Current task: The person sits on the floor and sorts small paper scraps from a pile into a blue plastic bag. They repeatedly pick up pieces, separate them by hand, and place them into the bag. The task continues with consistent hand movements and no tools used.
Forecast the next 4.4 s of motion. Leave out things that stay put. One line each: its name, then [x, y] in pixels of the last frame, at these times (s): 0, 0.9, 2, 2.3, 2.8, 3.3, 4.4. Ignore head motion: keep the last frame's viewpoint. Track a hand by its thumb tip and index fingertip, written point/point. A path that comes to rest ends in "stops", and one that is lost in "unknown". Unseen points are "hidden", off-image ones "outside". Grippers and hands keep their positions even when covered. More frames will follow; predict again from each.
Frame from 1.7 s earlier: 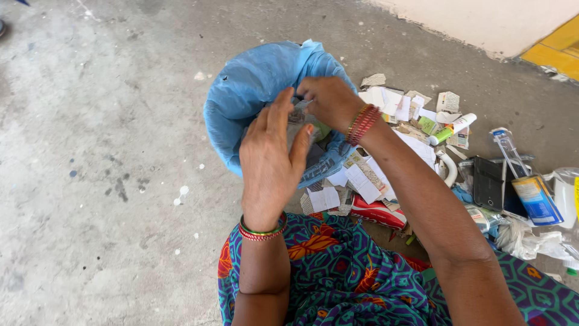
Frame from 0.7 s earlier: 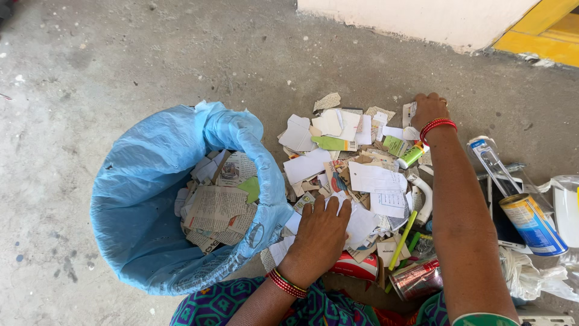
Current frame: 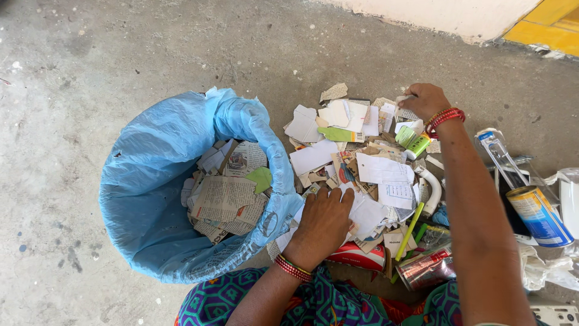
newspaper scrap with yellow patch: hidden [359, 170] [362, 178] [362, 181] [361, 181] [359, 177] [342, 181]
small green and white paper scrap: [406, 137] [402, 131] [406, 134] [406, 134] [409, 137] [427, 137] hidden
left hand: [348, 224]/[347, 193] [355, 189]/[353, 182] [356, 196]/[354, 190] [356, 198]/[353, 193] [355, 197]/[350, 190] [354, 193]/[354, 188] [330, 196]/[327, 189]
right hand: [400, 105]/[405, 99] [407, 132]/[421, 121] [421, 157]/[431, 148] [406, 133]/[439, 116] [406, 152]/[423, 127] [422, 148]/[429, 137] [373, 131]/[380, 99]

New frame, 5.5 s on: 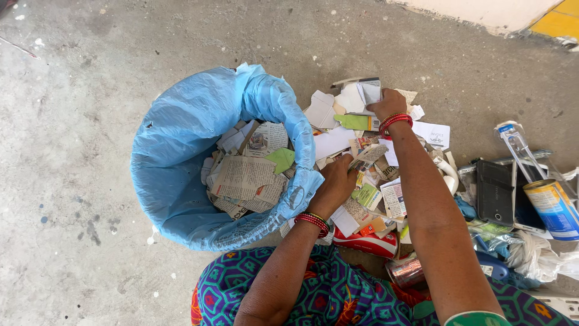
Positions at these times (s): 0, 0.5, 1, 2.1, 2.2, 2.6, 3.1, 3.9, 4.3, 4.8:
newspaper scrap with yellow patch: [367, 158] [341, 131] [334, 138] [335, 136] [344, 141] [364, 202] [363, 215] [365, 202] [364, 221] [233, 148]
bunch of white and green paper scraps: [359, 100] [383, 125] [375, 184] [375, 184] [375, 184] hidden hidden hidden hidden hidden
jagged white paper scrap: [321, 110] [321, 110] [321, 110] [342, 99] [351, 107] hidden hidden hidden hidden hidden
left hand: [355, 172]/[351, 166] [340, 153]/[332, 140] [338, 159]/[327, 143] [340, 164]/[342, 157] [350, 173]/[355, 165] [362, 242]/[359, 231] [346, 245]/[350, 234] [350, 244]/[343, 232] [325, 270]/[323, 258] [206, 194]/[174, 174]
right hand: [366, 107]/[379, 98] [391, 136]/[388, 127] [371, 125]/[384, 103] [348, 116]/[358, 100] [358, 124]/[367, 108] [391, 210]/[406, 186] [378, 230]/[376, 210] [365, 247]/[366, 230] [378, 243]/[376, 233] [233, 173]/[225, 169]

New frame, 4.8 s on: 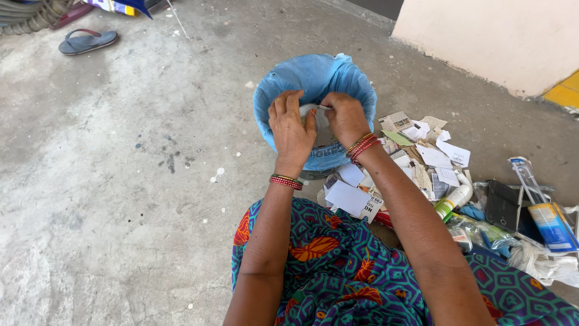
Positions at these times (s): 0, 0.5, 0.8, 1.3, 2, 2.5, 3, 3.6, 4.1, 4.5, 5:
newspaper scrap with yellow patch: [312, 111] [314, 112] [310, 142] [310, 142] [310, 142] [310, 142] [310, 142] [310, 142] [310, 142] [310, 142] hidden
torn white paper piece: hidden [405, 180] [405, 180] [405, 180] [405, 180] [405, 180] [405, 180] [405, 180] [402, 189] [410, 171] [324, 110]
small newspaper scrap: hidden hidden hidden hidden [423, 175] [354, 116] [325, 138] [325, 138] [325, 138] [325, 138] hidden
left hand: [312, 112]/[301, 91] [312, 108]/[303, 97] [307, 109]/[299, 99] [382, 186]/[382, 172] [386, 191]/[390, 173] [350, 142]/[350, 125] [359, 159]/[364, 144] [378, 195]/[379, 177] [380, 192]/[379, 176] [386, 168]/[389, 158] [314, 125]/[297, 103]
right hand: [326, 110]/[323, 104] [330, 109]/[331, 101] [330, 107]/[331, 104] [425, 150]/[429, 143] [428, 178]/[434, 167] [361, 121]/[358, 107] [363, 130]/[368, 117] [402, 193]/[417, 178] [407, 193]/[417, 183] [432, 168]/[436, 165] [336, 106]/[342, 100]

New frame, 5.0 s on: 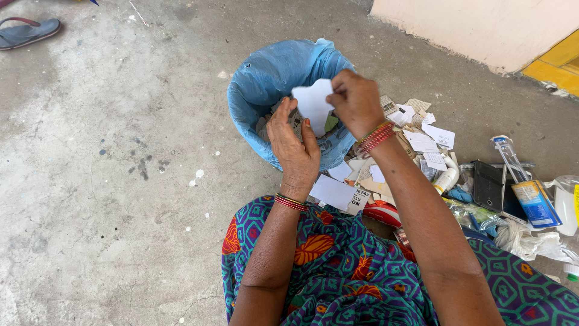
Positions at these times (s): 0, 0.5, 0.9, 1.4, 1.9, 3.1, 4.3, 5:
torn white paper piece: [314, 104] [309, 123] [306, 135] [306, 135] [306, 135] hidden hidden hidden
NOFUSS printed label: [358, 201] [358, 201] [358, 201] [364, 194] [395, 171] [296, 125] stops
white rectangular card: [332, 192] [332, 192] [332, 192] [332, 192] [332, 192] [332, 192] [356, 189] [392, 129]
left hand: [304, 121]/[285, 98] [313, 125]/[306, 108] [375, 162]/[384, 153] [350, 181]/[358, 177] [382, 175]/[391, 162] [347, 152]/[354, 140] [354, 184]/[353, 177] [337, 140]/[336, 130]
right hand: [326, 98]/[332, 92] [378, 141]/[380, 129] [371, 196]/[380, 189] [382, 190]/[383, 185] [414, 177]/[415, 174] [381, 139]/[386, 131] [383, 186]/[383, 179] [420, 142]/[428, 138]

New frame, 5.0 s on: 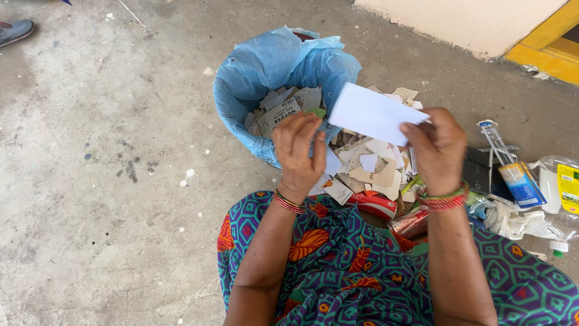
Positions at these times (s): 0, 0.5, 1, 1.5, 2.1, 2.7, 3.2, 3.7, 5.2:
white rectangular card: [377, 114] [283, 106] [282, 117] [282, 117] [282, 117] [282, 117] [282, 117] [282, 117] hidden
white paper scrap with orange print: [330, 161] [330, 161] hidden hidden [345, 161] [351, 166] [368, 164] [314, 104] [284, 117]
left hand: [321, 127]/[319, 117] [295, 123]/[293, 110] [363, 161]/[362, 147] [335, 155]/[337, 136] [335, 156]/[336, 150] [342, 160]/[338, 154] [360, 158]/[360, 149] [333, 135]/[330, 121] [361, 183]/[349, 142]
right hand: [404, 125]/[411, 120] [299, 94]/[299, 73] [373, 159]/[371, 150] [343, 169]/[344, 166] [342, 193]/[351, 182] [366, 173]/[365, 169] [376, 164]/[377, 161] [331, 109]/[333, 102] [380, 186]/[388, 153]

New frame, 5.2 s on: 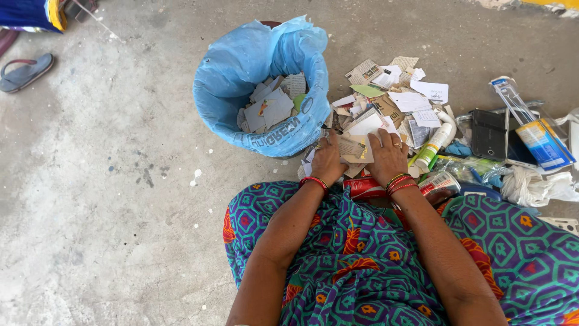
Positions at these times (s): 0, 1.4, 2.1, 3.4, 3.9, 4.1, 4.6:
bunch of newspaper and cardboard scraps: [356, 148] [358, 138] [360, 129] [263, 110] stops
beige paper piece: hidden hidden hidden [307, 160] [349, 137] [355, 138] [353, 144]
left hand: [347, 168]/[330, 128] [355, 144]/[342, 126] [336, 139]/[336, 124] [217, 104]/[204, 93] [339, 151]/[332, 133] [341, 151]/[331, 129] [342, 152]/[336, 136]
right hand: [367, 169]/[371, 134] [358, 169]/[375, 120] [372, 151]/[360, 116] [260, 99]/[252, 83] [365, 134]/[365, 122] [380, 145]/[385, 132] [369, 147]/[374, 137]

